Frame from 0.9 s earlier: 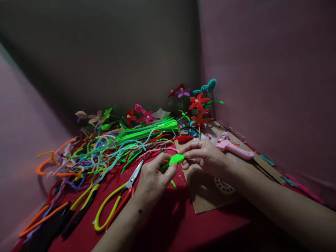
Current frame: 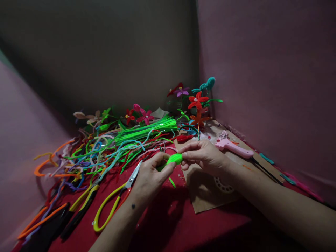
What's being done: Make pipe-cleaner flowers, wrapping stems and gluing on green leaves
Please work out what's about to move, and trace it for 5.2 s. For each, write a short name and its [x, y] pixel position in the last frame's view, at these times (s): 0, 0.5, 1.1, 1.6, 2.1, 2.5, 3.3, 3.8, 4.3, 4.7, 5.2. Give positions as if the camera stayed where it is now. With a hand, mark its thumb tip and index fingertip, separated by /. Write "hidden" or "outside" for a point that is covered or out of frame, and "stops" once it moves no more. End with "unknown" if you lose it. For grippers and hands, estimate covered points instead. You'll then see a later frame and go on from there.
bright green pipe-cleaner leaf: [175, 159] [175, 159] [175, 159] [176, 159] [178, 164] [183, 168] [177, 159] [167, 150] [169, 154] [167, 153] [164, 151]
left hand: [175, 162]/[175, 164] [176, 162]/[175, 163] [174, 164]/[173, 167] [174, 164]/[175, 161] [168, 170]/[164, 155] [172, 183]/[179, 168] [170, 162]/[171, 161] [164, 155]/[162, 155] [166, 159]/[164, 160] [163, 157]/[162, 158] [162, 159]/[161, 153]
right hand: [181, 158]/[177, 154] [181, 157]/[178, 155] [182, 157]/[179, 155] [184, 157]/[181, 158] [196, 163]/[186, 165] [204, 167]/[193, 170] [186, 157]/[183, 158] [172, 148]/[171, 145] [174, 149]/[173, 149] [179, 138]/[178, 139] [187, 127]/[186, 138]

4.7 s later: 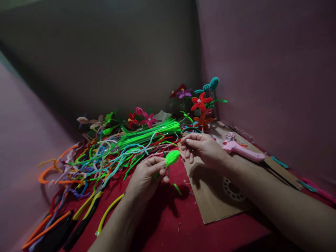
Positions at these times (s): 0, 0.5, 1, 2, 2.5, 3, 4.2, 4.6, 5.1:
left hand: [168, 162]/[166, 163] [167, 164]/[165, 158] [169, 163]/[167, 160] [167, 162]/[165, 159] [168, 162]/[167, 161] [170, 164]/[168, 164] [173, 164]/[167, 168] [173, 164]/[167, 168] [175, 166]/[168, 169]
right hand: [184, 142]/[183, 143] [192, 131]/[192, 141] [187, 138]/[189, 144] [181, 153]/[179, 150] [176, 161]/[175, 147] [178, 159]/[178, 151] [181, 157]/[178, 156] [181, 158]/[176, 156] [180, 153]/[179, 156]

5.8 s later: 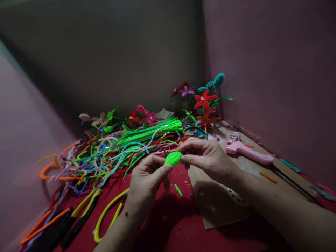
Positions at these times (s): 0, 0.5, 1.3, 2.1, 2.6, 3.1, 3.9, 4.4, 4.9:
bright green pipe-cleaner leaf: [173, 159] [174, 158] [173, 161] [172, 161] [174, 162] [173, 164] [173, 162] [170, 160] [157, 150]
left hand: [172, 164]/[167, 167] [171, 165]/[169, 167] [164, 172]/[167, 170] [160, 174]/[169, 170] [161, 175]/[171, 171] [162, 177]/[169, 173] [162, 175]/[167, 174] [158, 178]/[163, 172] [147, 162]/[152, 161]
right hand: [179, 160]/[177, 155] [182, 158]/[178, 154] [182, 157]/[180, 157] [184, 158]/[182, 159] [181, 161]/[181, 161] [182, 159]/[181, 162] [184, 156]/[184, 162] [194, 140]/[189, 134] [194, 138]/[192, 134]

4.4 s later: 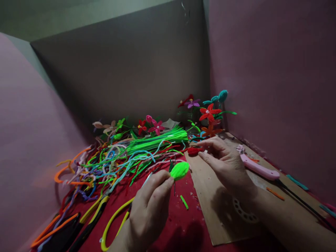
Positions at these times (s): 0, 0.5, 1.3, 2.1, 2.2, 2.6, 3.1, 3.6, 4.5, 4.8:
bright green pipe-cleaner leaf: [180, 171] [167, 160] [170, 161] [180, 168] stops
left hand: [167, 188]/[174, 182] [158, 172]/[163, 171] [160, 173]/[164, 171] [169, 182]/[175, 178] [171, 184]/[179, 180] [176, 179]/[180, 178] [177, 180]/[182, 178] [178, 181]/[184, 176] [178, 183]/[186, 180] [178, 183]/[185, 180]
right hand: [201, 152]/[197, 147] [201, 150]/[200, 147] [196, 154]/[200, 162] [188, 168]/[185, 162] [188, 168]/[187, 165] [188, 167]/[188, 166] [186, 168]/[188, 167] [185, 169]/[187, 167] [187, 172]/[186, 174] [188, 171]/[186, 173]

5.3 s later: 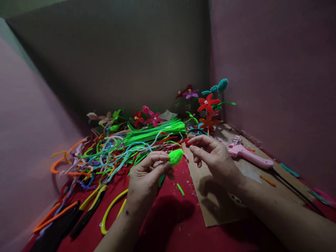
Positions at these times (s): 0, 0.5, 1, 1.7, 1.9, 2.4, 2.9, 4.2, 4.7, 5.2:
bright green pipe-cleaner leaf: [175, 157] [178, 158] [182, 156] [183, 154] [182, 153] [176, 164] [176, 164] [202, 132] stops
dark green pipe-cleaner leaf: [162, 179] [162, 179] [162, 179] [162, 179] [162, 179] [162, 179] [162, 179] hidden hidden [169, 183]
left hand: [171, 162]/[169, 160] [175, 161]/[175, 161] [184, 170]/[186, 173] [183, 168]/[189, 177] [184, 168]/[188, 170] [172, 163]/[169, 161] [142, 148]/[142, 155] [173, 156]/[175, 151] [172, 162]/[176, 153] [172, 165]/[179, 153]
right hand: [190, 148]/[188, 146] [180, 167]/[177, 156] [182, 160]/[184, 159] [180, 166]/[177, 167] [180, 167]/[177, 168] [183, 176]/[182, 181] [186, 173]/[187, 178] [196, 140]/[198, 141] stops

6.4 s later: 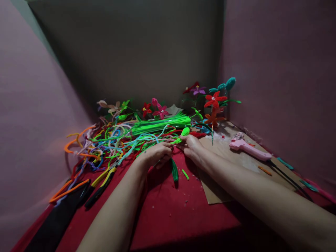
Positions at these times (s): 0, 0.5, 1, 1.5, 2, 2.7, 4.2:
bright green pipe-cleaner leaf: [185, 133] [192, 121] [203, 123] [206, 126] [201, 127] hidden [205, 123]
thin dark wire stem: hidden [165, 139] [181, 151] [180, 154] [189, 152] [193, 150] [194, 149]
left hand: [171, 157]/[178, 151] [167, 139]/[174, 135] [187, 149]/[192, 142] [190, 145]/[190, 137] [197, 150]/[198, 138] [197, 153]/[199, 145] [192, 152]/[198, 138]
right hand: [180, 131]/[179, 133] [187, 128]/[188, 126] [199, 132]/[199, 130] [200, 134]/[201, 134] [201, 137]/[196, 137] unknown

